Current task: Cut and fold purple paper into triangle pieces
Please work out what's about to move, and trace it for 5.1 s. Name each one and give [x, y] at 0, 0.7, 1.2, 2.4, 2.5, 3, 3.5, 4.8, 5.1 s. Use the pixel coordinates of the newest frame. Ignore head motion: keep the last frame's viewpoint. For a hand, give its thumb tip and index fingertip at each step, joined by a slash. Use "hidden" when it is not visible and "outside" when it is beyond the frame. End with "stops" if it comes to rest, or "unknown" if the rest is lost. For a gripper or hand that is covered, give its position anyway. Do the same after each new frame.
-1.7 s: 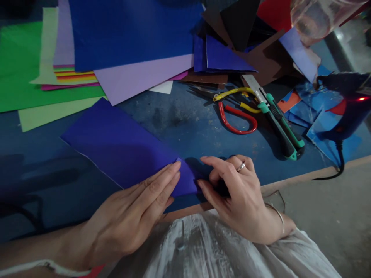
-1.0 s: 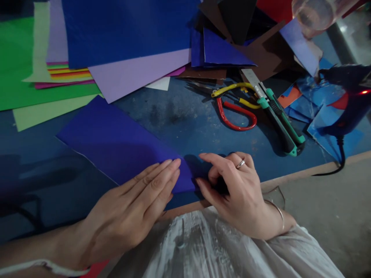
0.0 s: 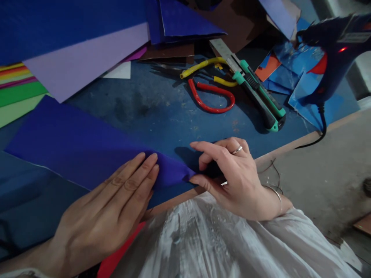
purple paper sheet with a pointed end: [87, 147] [91, 147] [92, 151] [83, 154] [81, 155] [81, 152] [81, 151] [93, 157] [95, 159]
left hand: [147, 196]/[160, 171] [146, 188]/[158, 170] [148, 185]/[163, 168] [149, 185]/[161, 169] [149, 188]/[160, 168] [147, 188]/[161, 167] [146, 190]/[159, 167] [157, 227]/[154, 204] [145, 239]/[140, 220]
right hand: [191, 176]/[191, 148] [199, 167]/[188, 146] [222, 164]/[201, 148] [202, 198]/[176, 185] [193, 195]/[169, 182] [192, 190]/[168, 179] [189, 189]/[166, 176] [190, 188]/[166, 175] [192, 185]/[166, 177]

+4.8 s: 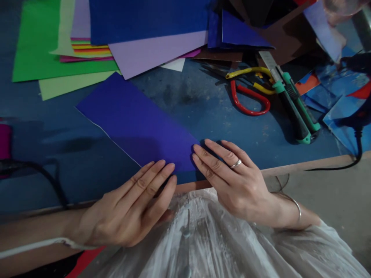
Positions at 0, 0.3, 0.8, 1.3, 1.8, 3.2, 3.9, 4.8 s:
left hand: [170, 206]/[174, 182] [157, 213]/[159, 193] [143, 202]/[148, 186] [181, 217]/[184, 187] [178, 223]/[180, 190] [156, 203]/[181, 189] [165, 176]/[178, 174] [96, 116]/[112, 113]
right hand: [212, 175]/[192, 158] [214, 173]/[192, 160] [215, 171]/[191, 159] [206, 176]/[189, 158] [191, 179]/[187, 175] [244, 176]/[231, 165] [204, 163]/[213, 157] [154, 65]/[138, 63]

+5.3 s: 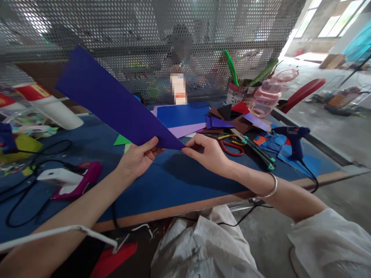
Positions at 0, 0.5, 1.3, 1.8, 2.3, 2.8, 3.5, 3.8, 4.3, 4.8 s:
purple paper sheet with a pointed end: [116, 107] [138, 112] [131, 113] [128, 113] [135, 116] [136, 116] [130, 112] [136, 112] [154, 112] [174, 117]
left hand: [160, 135]/[158, 139] [162, 139]/[160, 136] [158, 135]/[154, 134] [161, 136]/[154, 136] [165, 141]/[160, 138] [166, 142]/[161, 139] [165, 141]/[158, 141] [172, 150]/[165, 145] [179, 158]/[178, 150] [170, 148]/[166, 153]
right hand: [182, 149]/[187, 152] [184, 147]/[188, 153] [184, 153]/[188, 153] [186, 151]/[190, 159] [182, 154]/[186, 156] [184, 157]/[192, 161] [183, 155]/[192, 163] [180, 158]/[195, 166] [181, 153]/[189, 158] [186, 147]/[195, 152]

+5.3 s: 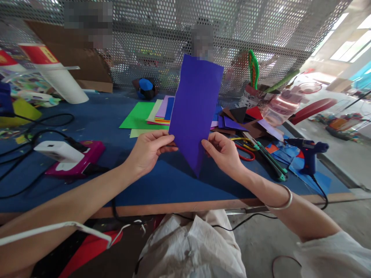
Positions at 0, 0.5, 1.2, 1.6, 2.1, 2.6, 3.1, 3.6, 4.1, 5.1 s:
purple paper sheet with a pointed end: [195, 110] [196, 112] [196, 104] [196, 93] [189, 132] [186, 129] [165, 110] [182, 119] [200, 98] [195, 111]
left hand: [179, 139]/[175, 140] [182, 144]/[180, 144] [180, 145]/[181, 145] [181, 146]/[180, 145] [179, 143]/[179, 143] [177, 141]/[175, 142] [172, 139]/[170, 139] [174, 143]/[173, 144] [186, 143]/[182, 139] [187, 150]/[183, 146]
right hand: [201, 141]/[206, 147] [199, 146]/[196, 143] [199, 146]/[197, 144] [198, 147]/[198, 144] [199, 146]/[197, 146] [202, 146]/[208, 150] [198, 159]/[198, 135] [203, 147]/[204, 151] [202, 140]/[207, 144] [211, 131]/[215, 148]

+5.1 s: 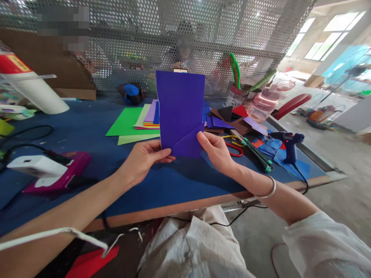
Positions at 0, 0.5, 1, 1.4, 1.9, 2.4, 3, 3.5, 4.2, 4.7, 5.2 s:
purple paper sheet with a pointed end: [181, 114] [180, 117] [182, 119] [180, 124] [176, 130] [176, 130] [161, 116] [170, 126] [173, 129] [175, 152] [170, 155]
left hand: [177, 153]/[173, 149] [179, 158]/[169, 161] [182, 161]/[173, 164] [182, 160]/[173, 167] [187, 163]/[174, 174] [183, 162]/[176, 166] [176, 153]/[162, 168] [180, 161]/[168, 171] [183, 164]/[176, 174] [156, 134]/[146, 119] [188, 181]/[191, 184]
right hand: [197, 132]/[204, 148] [202, 131]/[204, 146] [198, 131]/[206, 145] [196, 134]/[204, 148] [193, 138]/[201, 151] [194, 136]/[198, 146] [179, 166]/[184, 166] [196, 137]/[197, 150] [194, 138]/[201, 147] [190, 148]/[199, 155] [186, 156]/[190, 161]

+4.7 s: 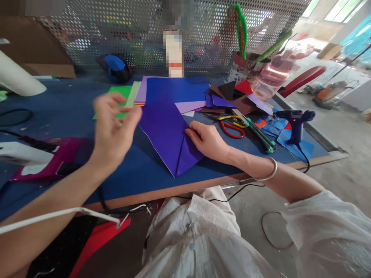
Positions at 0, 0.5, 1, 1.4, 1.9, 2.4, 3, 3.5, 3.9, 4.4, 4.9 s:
purple paper sheet with a pointed end: [170, 135] [165, 138] [166, 139] [164, 140] [164, 140] [164, 139] [165, 139] [165, 145] [162, 145] [161, 144] [166, 147]
left hand: [146, 115]/[132, 96] [186, 165]/[189, 167] [189, 173]/[189, 165] [187, 173]/[189, 165] [189, 176]/[191, 165] [184, 181]/[194, 168] [182, 217]/[192, 168] [180, 197]/[190, 184] [177, 185]/[190, 184] [176, 187]/[190, 186] [177, 193]/[188, 191]
right hand: [186, 130]/[196, 137] [183, 139]/[188, 144] [182, 140]/[186, 144] [185, 139]/[186, 142] [184, 139]/[186, 140] [184, 139]/[185, 139] [183, 139]/[185, 139] [184, 138]/[184, 134] [172, 145]/[176, 141] [171, 147]/[174, 141] [184, 140]/[187, 134]

